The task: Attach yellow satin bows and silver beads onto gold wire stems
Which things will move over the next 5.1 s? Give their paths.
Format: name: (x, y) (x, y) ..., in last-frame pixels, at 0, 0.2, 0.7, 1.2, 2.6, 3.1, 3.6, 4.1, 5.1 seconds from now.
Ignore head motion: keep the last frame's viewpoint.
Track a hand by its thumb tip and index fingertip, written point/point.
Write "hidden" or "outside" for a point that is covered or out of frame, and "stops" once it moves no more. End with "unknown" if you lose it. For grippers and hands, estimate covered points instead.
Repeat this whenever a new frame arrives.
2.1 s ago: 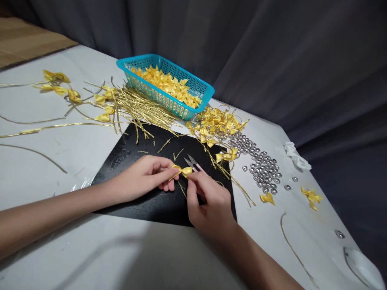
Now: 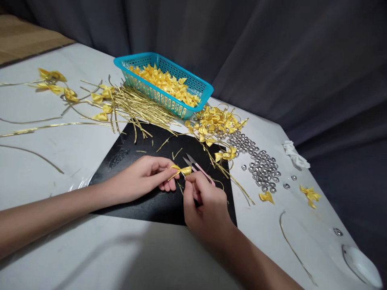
yellow satin bow: (181, 171) (181, 171) (184, 174) (184, 173) (185, 184) (183, 173) (181, 182) (176, 181) (179, 184)
thin gold wire stem: (181, 186) (181, 186) (182, 188) (181, 191) hidden (181, 186) (175, 176) (176, 186) (175, 178)
left hand: (183, 171)/(176, 186) (182, 171)/(177, 186) (180, 179)/(180, 190) (173, 184)/(185, 181) (171, 202)/(182, 197) (174, 177)/(180, 175) (169, 194)/(178, 193) (165, 197)/(178, 192) (167, 198)/(179, 197)
right hand: (192, 185)/(186, 193) (191, 186)/(185, 192) (189, 185)/(183, 187) (188, 184)/(183, 179) (184, 191)/(179, 179) (189, 184)/(181, 182) (184, 193)/(178, 187) (178, 192)/(174, 188) (186, 183)/(180, 187)

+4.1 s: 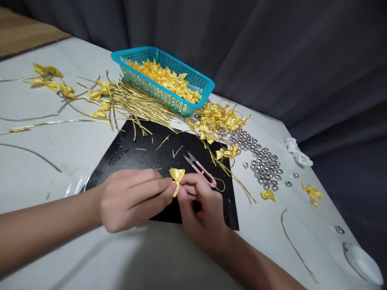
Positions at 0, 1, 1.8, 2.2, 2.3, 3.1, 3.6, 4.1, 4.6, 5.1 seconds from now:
yellow satin bow: (177, 180) (179, 183) (182, 184) (181, 185) (181, 185) (181, 193) (188, 194) (181, 194) (178, 193) (172, 194)
thin gold wire stem: (176, 184) (175, 177) (207, 181) (207, 180) (207, 180) (192, 178) (193, 205) (170, 197) (157, 190) (154, 187)
silver bead: (246, 165) (246, 165) (246, 165) (246, 165) (246, 165) (246, 165) (246, 165) (227, 166) (195, 167) (175, 185)
left hand: (164, 196)/(179, 190) (167, 197)/(179, 196) (170, 198)/(174, 203) (171, 199)/(169, 205) (171, 199)/(171, 206) (174, 185)/(179, 176) (184, 168)/(178, 189) (177, 163)/(169, 183) (169, 161)/(157, 173) (166, 159)/(152, 169)
right hand: (178, 190)/(175, 187) (186, 182)/(180, 186) (251, 165)/(246, 168) (263, 157)/(263, 160) (263, 157)/(263, 159) (204, 166)/(200, 169) (196, 167)/(192, 170) (251, 166)/(247, 166) (196, 174)/(194, 163) (178, 191)/(173, 181)

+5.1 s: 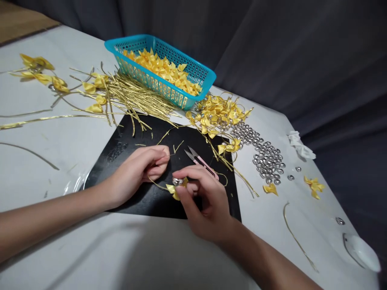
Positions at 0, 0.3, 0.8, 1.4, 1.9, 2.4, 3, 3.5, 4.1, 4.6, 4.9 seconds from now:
thin gold wire stem: (155, 184) (155, 184) (155, 184) (157, 192) (158, 195) (160, 196) (161, 196) (163, 197) (164, 198) (166, 198) (168, 199)
silver bead: (177, 181) (178, 183) (178, 184) (187, 173) (184, 174) (188, 172) (190, 172) (184, 175) stops
left hand: (167, 154)/(152, 165) (166, 155)/(154, 167) (167, 156)/(154, 167) (177, 165)/(165, 179) (181, 168)/(167, 184) (183, 166)/(171, 184) stops
right hand: (180, 187)/(175, 177) (179, 189)/(176, 180) (178, 192)/(181, 169) (190, 180)/(194, 171) (186, 182)/(193, 168) (186, 179)/(193, 166) (188, 178)/(189, 169) (185, 182)/(189, 168) (192, 174)/(187, 177) (190, 179)/(188, 170) (185, 178)/(184, 174)

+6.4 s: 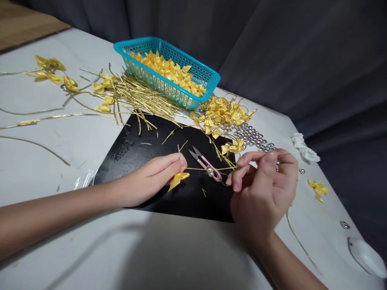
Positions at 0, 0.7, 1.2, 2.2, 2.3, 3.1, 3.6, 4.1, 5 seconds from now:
yellow satin bow: (178, 180) (191, 179) (188, 175) (189, 184) (190, 182) (186, 185) (178, 177) (178, 187) (179, 179)
thin gold wire stem: (215, 169) (225, 174) (223, 169) (222, 166) (222, 166) (227, 174) (205, 169) (198, 172) (215, 162)
silver bead: (210, 172) (199, 176) (195, 174) (194, 180) (195, 177) (190, 180) (190, 178) (190, 176) (191, 173)
left hand: (190, 161)/(179, 179) (192, 181)/(189, 182) (191, 176)/(193, 174) (191, 172)/(186, 186) (190, 171)/(188, 184) (182, 180)/(180, 183) (179, 177)/(168, 174) (178, 185)/(167, 181) (176, 180)/(169, 182)
right hand: (270, 152)/(271, 157) (278, 167)/(276, 168) (294, 183)/(255, 197) (258, 147)/(258, 150) (256, 147)/(256, 150) (288, 159)/(288, 161) (231, 158)/(229, 163) (204, 159)/(205, 166) (255, 137)/(254, 144)

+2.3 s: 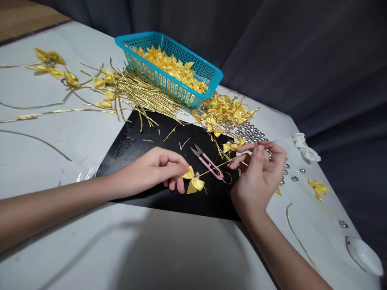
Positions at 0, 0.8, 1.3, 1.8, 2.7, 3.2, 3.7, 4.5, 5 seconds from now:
yellow satin bow: (192, 180) (188, 183) (180, 174) (180, 184) (181, 177) (178, 169) (183, 208) (179, 184) (190, 176)
thin gold wire stem: (225, 164) (230, 171) (208, 166) (200, 170) (218, 159) (192, 172) (198, 187) (204, 175) (230, 169)
silver bead: (197, 175) (192, 177) (192, 175) (192, 173) (194, 170) (172, 180) (174, 214) (174, 198) (199, 170)
left hand: (192, 168)/(190, 181) (184, 177)/(182, 180) (181, 174)/(170, 171) (180, 182)/(169, 178) (178, 177)/(170, 179) (183, 168)/(173, 169) (183, 205)/(177, 200) (178, 189)/(177, 180) (198, 173)/(188, 174)
right hand: (260, 145)/(259, 148) (294, 157)/(294, 159) (234, 156)/(232, 161) (206, 157)/(207, 164) (261, 133)/(260, 141) unknown

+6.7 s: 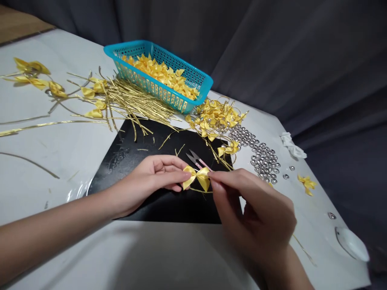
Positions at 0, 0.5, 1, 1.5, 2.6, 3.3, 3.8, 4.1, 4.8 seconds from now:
yellow satin bow: (197, 176) (194, 177) (193, 178) (193, 177) (191, 169) (196, 176) (195, 172) (196, 172) (195, 180)
thin gold wire stem: (202, 191) (204, 191) (203, 190) (203, 190) (193, 189) (196, 188) (191, 182) (192, 183) (187, 185)
left hand: (194, 174)/(192, 177) (192, 176)/(187, 178) (193, 177)/(187, 178) (192, 177)/(188, 178) (180, 179)/(189, 182) (182, 193)/(204, 199) (178, 186)/(196, 190) (180, 187)/(194, 190) (185, 190)/(192, 195)
right hand: (217, 186)/(207, 183) (219, 190)/(209, 189) (219, 188)/(209, 188) (219, 188)/(212, 191) (210, 189)/(202, 186) (203, 190)/(197, 184) (196, 186)/(195, 183) (197, 183)/(193, 186) (198, 182)/(193, 185)

